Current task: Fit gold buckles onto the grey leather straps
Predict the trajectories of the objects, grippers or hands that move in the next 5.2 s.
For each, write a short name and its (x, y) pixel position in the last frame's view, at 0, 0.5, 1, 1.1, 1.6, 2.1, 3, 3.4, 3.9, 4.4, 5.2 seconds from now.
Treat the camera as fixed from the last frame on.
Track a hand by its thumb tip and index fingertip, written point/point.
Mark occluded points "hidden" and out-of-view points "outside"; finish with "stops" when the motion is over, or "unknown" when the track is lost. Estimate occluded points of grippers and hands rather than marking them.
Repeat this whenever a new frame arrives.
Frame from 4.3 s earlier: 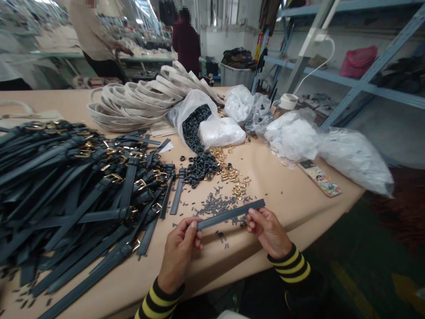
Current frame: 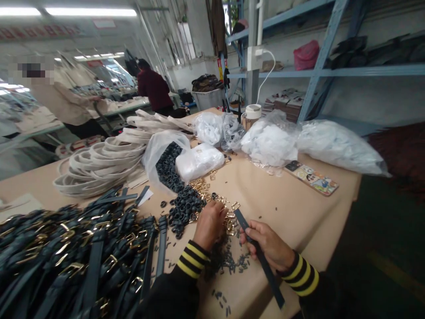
grey leather strap: (259, 257) (262, 255) (262, 256) (261, 256) (255, 254) (248, 273) (238, 300) (237, 294) (236, 293) (238, 296) (239, 316)
gold buckle: hidden hidden (197, 218) (191, 218) (204, 239) (223, 272) (215, 281) (231, 292) (225, 296) (230, 298) (229, 309)
left hand: (225, 209)/(225, 217) (229, 225)/(232, 230) (196, 221)/(197, 221) (193, 220)/(195, 223) (213, 236)/(210, 244) (226, 278)/(230, 286) (211, 284)/(213, 278) (231, 287)/(232, 287) (222, 293)/(225, 293) (228, 296)/(225, 296) (223, 302)/(221, 303)
right hand: (244, 229)/(242, 233) (247, 228)/(245, 232) (246, 230)/(245, 234) (246, 230)/(244, 234) (238, 240)/(239, 245) (229, 271)/(233, 278) (237, 298)/(234, 298) (236, 298)/(230, 283) (231, 298)/(229, 303) (233, 295)/(235, 298) (228, 312)/(233, 302)

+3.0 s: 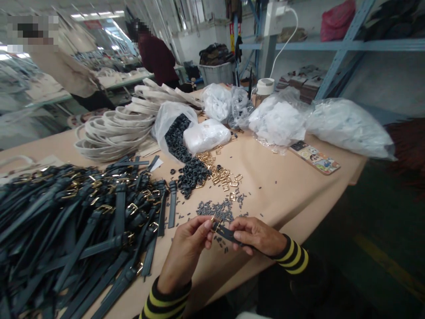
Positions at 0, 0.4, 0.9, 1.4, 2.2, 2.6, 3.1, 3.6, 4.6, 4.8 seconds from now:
grey leather strap: (234, 237) (234, 234) (233, 235) (234, 237) (233, 248) (233, 249) (227, 246) (227, 246) (215, 242) (214, 237)
gold buckle: (216, 223) (229, 233) (223, 235) (228, 237) (226, 243) (224, 241) (221, 245) (221, 247) (200, 237) (197, 238)
left hand: (214, 224)/(215, 222) (229, 229)/(230, 231) (222, 232)/(223, 234) (226, 235)/(224, 236) (222, 237)/(220, 240) (221, 240)/(227, 241) (210, 243)/(219, 260) (213, 242)/(219, 246) (206, 235)/(203, 243) (207, 235)/(209, 238)
right hand: (233, 235)/(231, 237) (232, 237)/(228, 227) (228, 237)/(226, 240) (230, 236)/(231, 238) (225, 244)/(230, 240) (222, 242)/(229, 239) (223, 244)/(228, 239) (224, 247)/(225, 243) (216, 240)/(220, 249) (213, 236)/(217, 242)

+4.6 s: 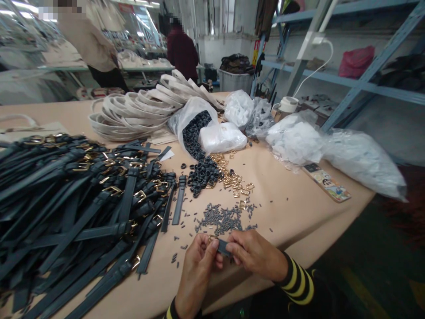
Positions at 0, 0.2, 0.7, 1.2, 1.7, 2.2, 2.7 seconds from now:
grey leather strap: (228, 249) (226, 244) (226, 223) (232, 221) (241, 226) (243, 228) (245, 225)
gold buckle: (212, 241) (207, 240) (202, 230) (206, 233) (216, 246) (223, 247) (225, 244)
small grey keeper loop: hidden hidden (219, 172) (229, 229) (232, 240) (237, 243) (235, 242)
left hand: (220, 240)/(213, 248) (220, 240)/(219, 244) (213, 225)/(212, 231) (217, 231)/(217, 235) (225, 245)/(224, 245) (233, 249)/(233, 253) (229, 247)/(233, 241)
right hand: (229, 247)/(232, 257) (226, 242)/(228, 249) (220, 176)/(221, 175) (229, 234)/(232, 235) (232, 245)/(239, 245) (233, 249)/(237, 244) (231, 249)/(233, 244)

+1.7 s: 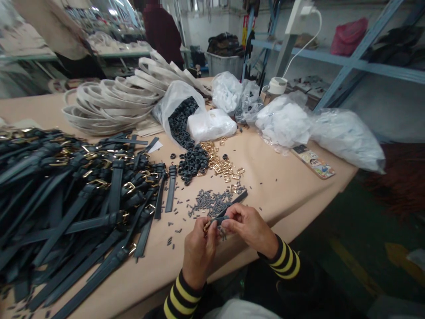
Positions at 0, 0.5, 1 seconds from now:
left hand: (215, 225)/(214, 225) (222, 227)/(222, 231) (219, 226)/(223, 221)

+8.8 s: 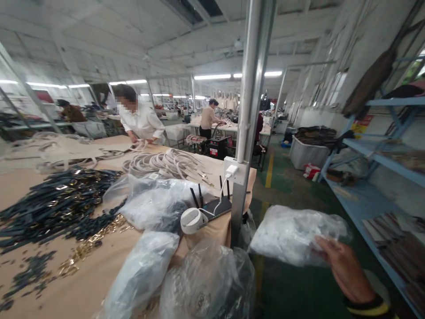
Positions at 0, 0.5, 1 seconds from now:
plastic bag of white pieces: (297, 236) (258, 174) (246, 189)
large clear plastic bag: (209, 285) (209, 285) (215, 310)
right hand: (313, 236)/(312, 238) (256, 175)/(254, 175) (252, 224)/(252, 224)

